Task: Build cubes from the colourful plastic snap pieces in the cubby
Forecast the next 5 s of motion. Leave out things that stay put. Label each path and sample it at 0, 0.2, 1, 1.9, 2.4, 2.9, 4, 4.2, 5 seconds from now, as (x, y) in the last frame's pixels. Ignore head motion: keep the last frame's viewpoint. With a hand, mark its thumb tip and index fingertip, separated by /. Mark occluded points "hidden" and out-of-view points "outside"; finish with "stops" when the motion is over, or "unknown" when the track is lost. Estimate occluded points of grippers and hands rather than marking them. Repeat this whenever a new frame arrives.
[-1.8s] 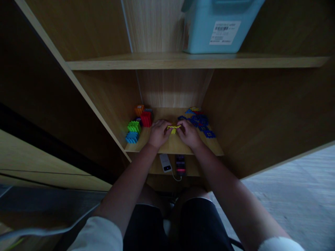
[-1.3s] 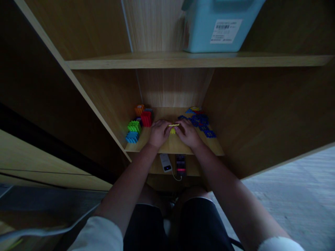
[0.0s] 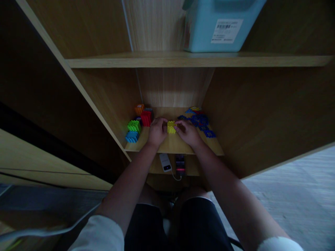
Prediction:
yellow snap tile with picture sticker: hidden hidden hidden hidden hidden (190, 101) (184, 118) stops
right hand: (175, 127)/(175, 125) (175, 127)/(175, 125) (185, 122)/(182, 122) (189, 124)/(187, 121) (191, 109)/(192, 109) (191, 103)/(194, 103) (185, 120)/(188, 117) (184, 123)/(190, 118) (196, 114)/(195, 114)

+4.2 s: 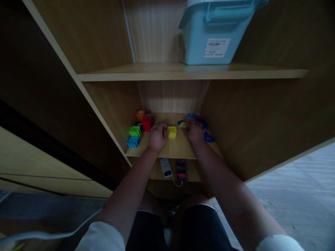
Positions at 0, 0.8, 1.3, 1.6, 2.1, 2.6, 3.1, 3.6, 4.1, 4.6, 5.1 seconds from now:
yellow snap tile: hidden (190, 121) (182, 126) (178, 131) (173, 129) (173, 127) (172, 128) (172, 129) (172, 128) (172, 128) hidden
left hand: (164, 130)/(167, 128) (165, 131)/(167, 129) (173, 132)/(174, 127) (174, 134)/(176, 130) (169, 131)/(173, 128) (166, 131)/(168, 123) (169, 134)/(168, 125) (169, 134)/(168, 125) unknown
right hand: (184, 128)/(190, 123) (195, 119)/(194, 119) (184, 122)/(183, 123) (179, 127)/(179, 128) (177, 132)/(176, 128) (175, 132)/(176, 126) (174, 133)/(176, 127) (173, 133)/(175, 128) (174, 132)/(175, 128) (182, 126)/(184, 124) (187, 125)/(187, 124)

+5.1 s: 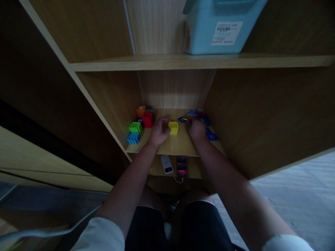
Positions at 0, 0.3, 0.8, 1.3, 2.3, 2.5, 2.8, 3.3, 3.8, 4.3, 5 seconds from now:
yellow snap tile with picture sticker: (185, 120) (191, 115) (179, 127) (175, 126) stops
left hand: (167, 129)/(168, 122) (167, 129)/(168, 122) (174, 130)/(176, 122) (171, 127)/(172, 125) (167, 127)/(168, 122) (168, 130)/(169, 123) (168, 130)/(169, 123) (168, 129)/(169, 123) (168, 130)/(169, 123) (168, 130)/(169, 123) (163, 127)/(165, 122)
right hand: (188, 121)/(188, 120) (196, 115)/(194, 115) (182, 121)/(183, 122) (180, 126)/(179, 123) (176, 127)/(178, 123) (177, 128)/(178, 123) (176, 128)/(178, 123) (176, 129)/(178, 123) (176, 129)/(178, 123) stops

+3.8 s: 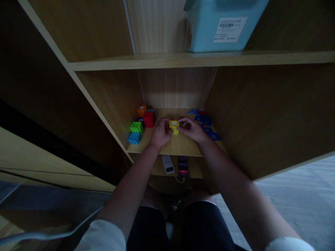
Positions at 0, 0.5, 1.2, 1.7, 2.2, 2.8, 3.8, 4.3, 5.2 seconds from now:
stack of yellow snap tiles: (175, 130) (175, 130) (175, 128) (175, 128) (175, 127) (174, 128) (171, 128) (157, 130) (145, 130)
yellow snap tile with picture sticker: (174, 123) (175, 123) (175, 124) (175, 124) (175, 123) (174, 124) (171, 124) (158, 126) (145, 126)
left hand: (169, 129)/(170, 122) (169, 130)/(170, 122) (164, 127)/(166, 121) (164, 126)/(166, 122) (165, 126)/(166, 123) (164, 125)/(165, 123) (167, 144)/(171, 143) (169, 235)/(176, 234) (170, 239)/(170, 234)
right hand: (177, 129)/(179, 123) (177, 129)/(179, 122) (177, 131)/(178, 122) (176, 133)/(178, 122) (175, 136)/(176, 123) (175, 136)/(176, 123) (174, 136)/(175, 123) (160, 137)/(162, 124) (149, 137)/(151, 125)

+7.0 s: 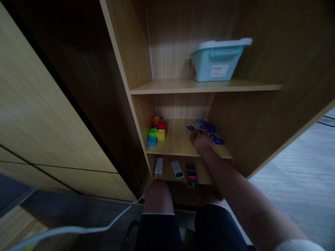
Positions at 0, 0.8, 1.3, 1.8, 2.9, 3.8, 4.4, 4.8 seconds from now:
dark blue square snap tile: hidden hidden (189, 132) (184, 135) (182, 136) hidden hidden (179, 135)
dark blue square snap tile: hidden hidden hidden hidden (193, 132) (186, 134) stops
right hand: (193, 134)/(196, 133) (192, 135)/(196, 130) (190, 136)/(192, 129) (190, 135)/(190, 133) (193, 135)/(196, 132) (188, 138)/(187, 135) (192, 136)/(192, 135) (191, 138)/(186, 135)

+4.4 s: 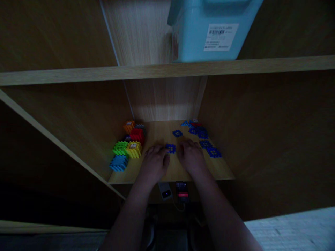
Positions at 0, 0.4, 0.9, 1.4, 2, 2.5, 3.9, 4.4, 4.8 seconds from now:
dark blue square snap tile: (205, 144) (205, 144) (205, 144) (205, 144) (205, 144) (205, 144) (205, 144) (184, 143) (185, 143)
dark blue square snap tile: (214, 152) (214, 152) (214, 152) (214, 152) (214, 152) (214, 152) hidden (182, 153) (184, 151)
red triangular snap tile: hidden (191, 141) (191, 141) (191, 141) (191, 141) (191, 141) (191, 141) (181, 138) (181, 137)
left hand: (168, 157)/(169, 153) (158, 155)/(164, 146) (162, 154)/(165, 146) (160, 155)/(162, 145) (160, 156)/(162, 146) (160, 155)/(161, 146) (160, 154)/(164, 153) stops
right hand: (181, 149)/(181, 147) (179, 152)/(172, 147) (177, 150)/(177, 148) (179, 152)/(176, 146) (181, 152)/(176, 146) (180, 153)/(175, 147) (206, 154)/(203, 152) (184, 156)/(177, 153) (188, 149)/(187, 150)

